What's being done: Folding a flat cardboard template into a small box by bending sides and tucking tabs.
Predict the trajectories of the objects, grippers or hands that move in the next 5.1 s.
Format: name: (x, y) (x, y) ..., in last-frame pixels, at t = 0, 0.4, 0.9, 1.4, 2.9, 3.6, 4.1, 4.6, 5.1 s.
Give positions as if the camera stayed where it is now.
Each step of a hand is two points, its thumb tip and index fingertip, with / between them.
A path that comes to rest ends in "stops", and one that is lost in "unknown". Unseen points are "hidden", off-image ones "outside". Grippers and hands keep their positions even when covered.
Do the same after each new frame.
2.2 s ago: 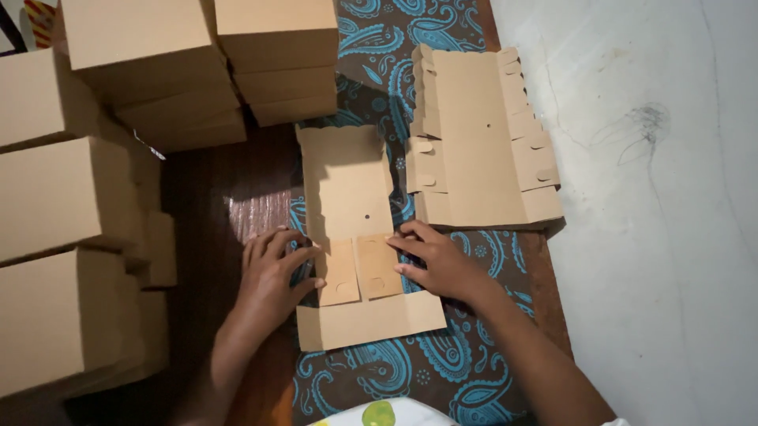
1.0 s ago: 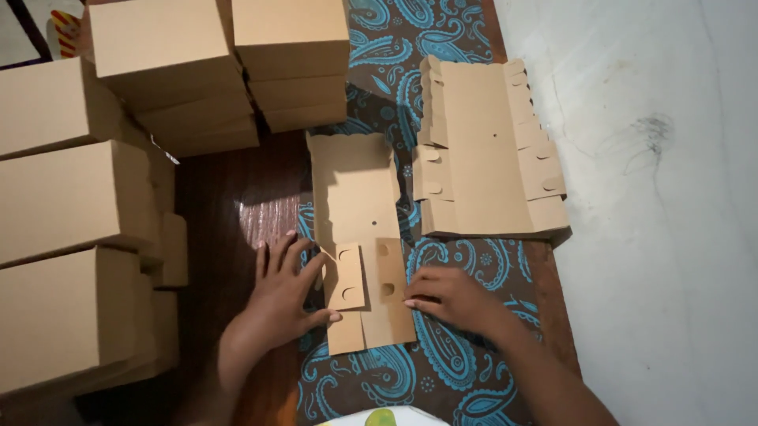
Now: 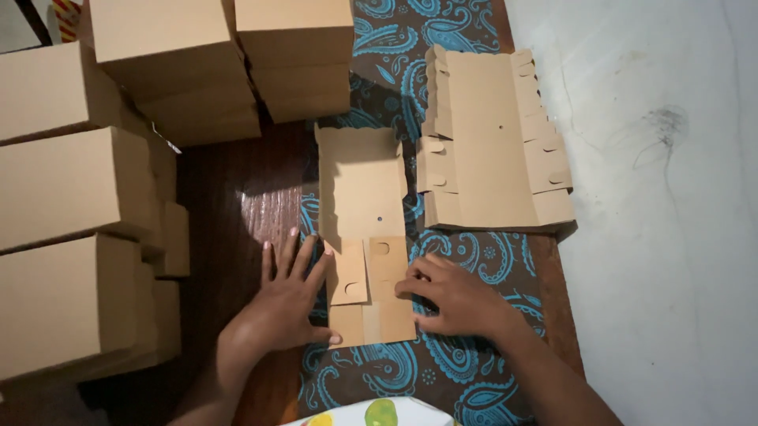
left hand: (340, 343)/(330, 250) (340, 344)/(327, 250) (310, 338)/(311, 299) (362, 202)/(355, 180) (355, 181)/(341, 145) (391, 216)/(402, 178) (399, 222)/(408, 178) (397, 210)/(393, 173) (391, 202)/(392, 149)
right hand: (416, 315)/(403, 298) (407, 352)/(393, 289) (429, 314)/(437, 296) (380, 213)/(366, 191) (360, 168)/(386, 139) (403, 138)/(405, 117) (401, 131)/(398, 112) (388, 145)/(391, 139) (401, 155)/(402, 128)

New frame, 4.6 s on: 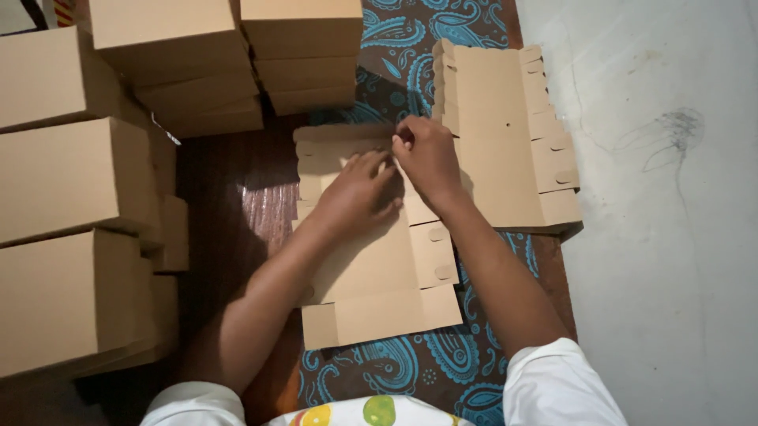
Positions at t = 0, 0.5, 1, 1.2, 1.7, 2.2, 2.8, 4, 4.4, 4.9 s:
left hand: (402, 206)/(399, 169) (396, 199)/(399, 145) (390, 198)/(400, 146) (392, 197)/(400, 143) (392, 199)/(401, 142) (393, 200)/(405, 142) (393, 207)/(405, 149) (391, 209)/(400, 160) (393, 210)/(400, 168) (394, 210)/(398, 174)
right hand: (395, 140)/(398, 134) (408, 151)/(410, 123) (427, 138)/(425, 127) (412, 147)/(419, 125) (408, 142)/(405, 126) (407, 139)/(411, 124) (407, 139)/(411, 126) (412, 144)/(411, 133) (401, 149)/(402, 150) (402, 144)/(410, 154)

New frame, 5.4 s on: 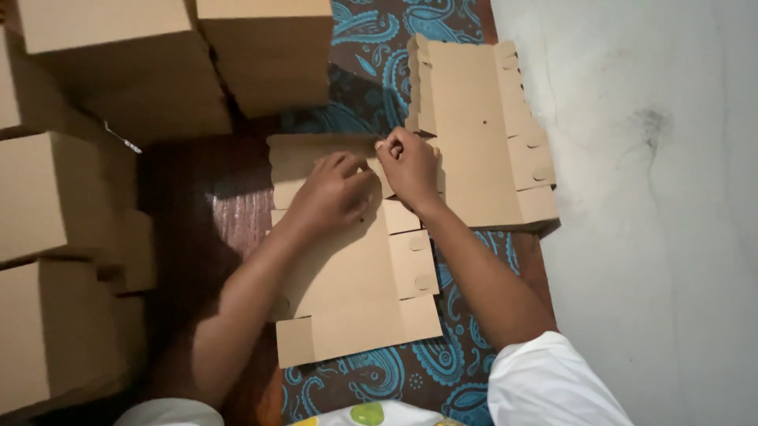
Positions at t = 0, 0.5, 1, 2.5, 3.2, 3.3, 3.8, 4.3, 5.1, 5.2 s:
left hand: (367, 206)/(372, 191) (300, 172)/(266, 137) (308, 165)/(279, 160) (302, 166)/(297, 140) (289, 146)/(284, 135) (289, 144)/(284, 133) (288, 148)/(282, 141) (278, 153)/(281, 143) (283, 149)/(285, 143) (281, 148)/(286, 142)
right hand: (381, 146)/(387, 153) (383, 148)/(385, 147) (321, 201)/(305, 170) (325, 184)/(308, 144) (319, 191)/(301, 156) (318, 191)/(298, 156) (316, 191)/(300, 165) (318, 190)/(311, 157) (310, 205)/(290, 164) (311, 206)/(291, 164)

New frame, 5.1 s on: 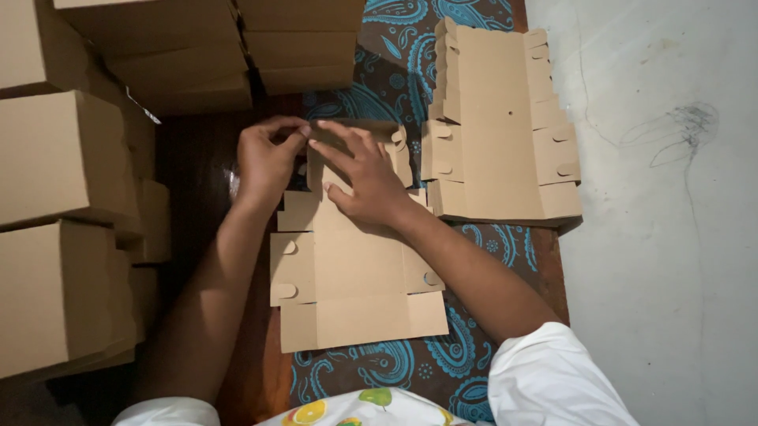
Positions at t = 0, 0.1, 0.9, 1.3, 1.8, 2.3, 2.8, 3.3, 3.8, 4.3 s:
brown cardboard box template: (356, 230) (357, 230) (357, 230) (359, 232) (358, 232) (361, 230) (363, 234) (361, 245) (365, 200) (367, 199)
left hand: (304, 129)/(307, 123) (303, 128)/(307, 122) (315, 135)/(309, 128) (348, 160)/(351, 150) (375, 208)/(375, 201) (382, 245)/(390, 201) (379, 264)/(395, 183) (382, 241)/(401, 197) (384, 228)/(392, 161) (409, 228)/(422, 198)
right hand: (328, 188)/(311, 144) (330, 189)/(312, 144) (332, 191)/(322, 153) (383, 127)/(379, 121) (400, 134)/(408, 142) (428, 176)/(427, 155) (420, 201)/(415, 182) (422, 232)/(423, 229) (413, 206)/(413, 204) (421, 224)/(428, 213)

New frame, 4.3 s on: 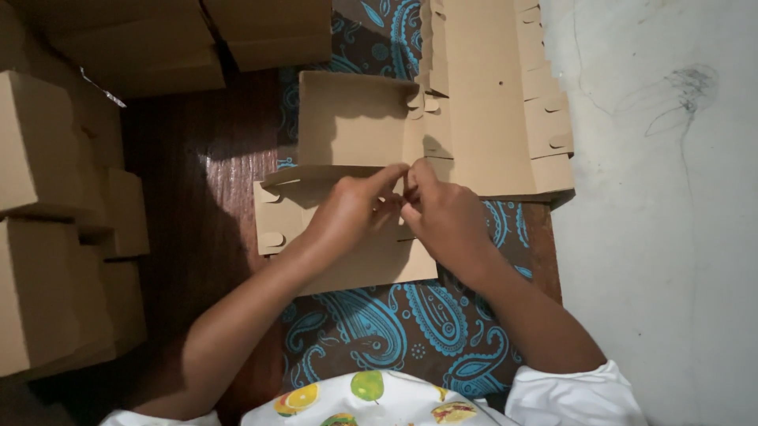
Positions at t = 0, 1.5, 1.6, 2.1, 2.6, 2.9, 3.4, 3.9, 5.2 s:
left hand: (396, 209)/(409, 177) (392, 207)/(404, 174) (393, 205)/(405, 173) (398, 207)/(407, 176) (399, 204)/(403, 171) (398, 195)/(399, 169) (401, 196)/(402, 170) (402, 196)/(406, 167) (306, 199)/(301, 194)
right hand: (409, 204)/(416, 192) (412, 174)/(415, 150) (412, 175)/(414, 152) (412, 174)/(415, 156) (414, 175)/(413, 157) (414, 176)/(415, 159) (410, 178)/(412, 166) (400, 178)/(408, 168) (398, 171)/(412, 181)

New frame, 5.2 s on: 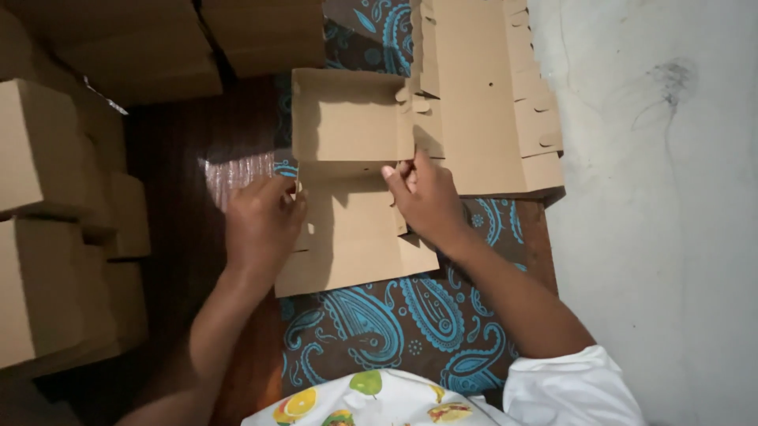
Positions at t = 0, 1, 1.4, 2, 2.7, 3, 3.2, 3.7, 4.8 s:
left hand: (301, 199)/(296, 195) (275, 199)/(272, 180) (296, 188)/(287, 166) (306, 190)/(287, 170) (303, 183)/(302, 180) (305, 185)/(302, 183) (310, 185)/(304, 181) (308, 184)/(300, 185) (420, 266)/(415, 267)
right hand: (390, 170)/(404, 180) (324, 205)/(311, 196) (319, 203)/(321, 196) (316, 207)/(313, 199) (319, 192)/(315, 177) (318, 194)/(314, 180) (318, 196)/(316, 184) (324, 206)/(308, 194) (419, 226)/(420, 200)

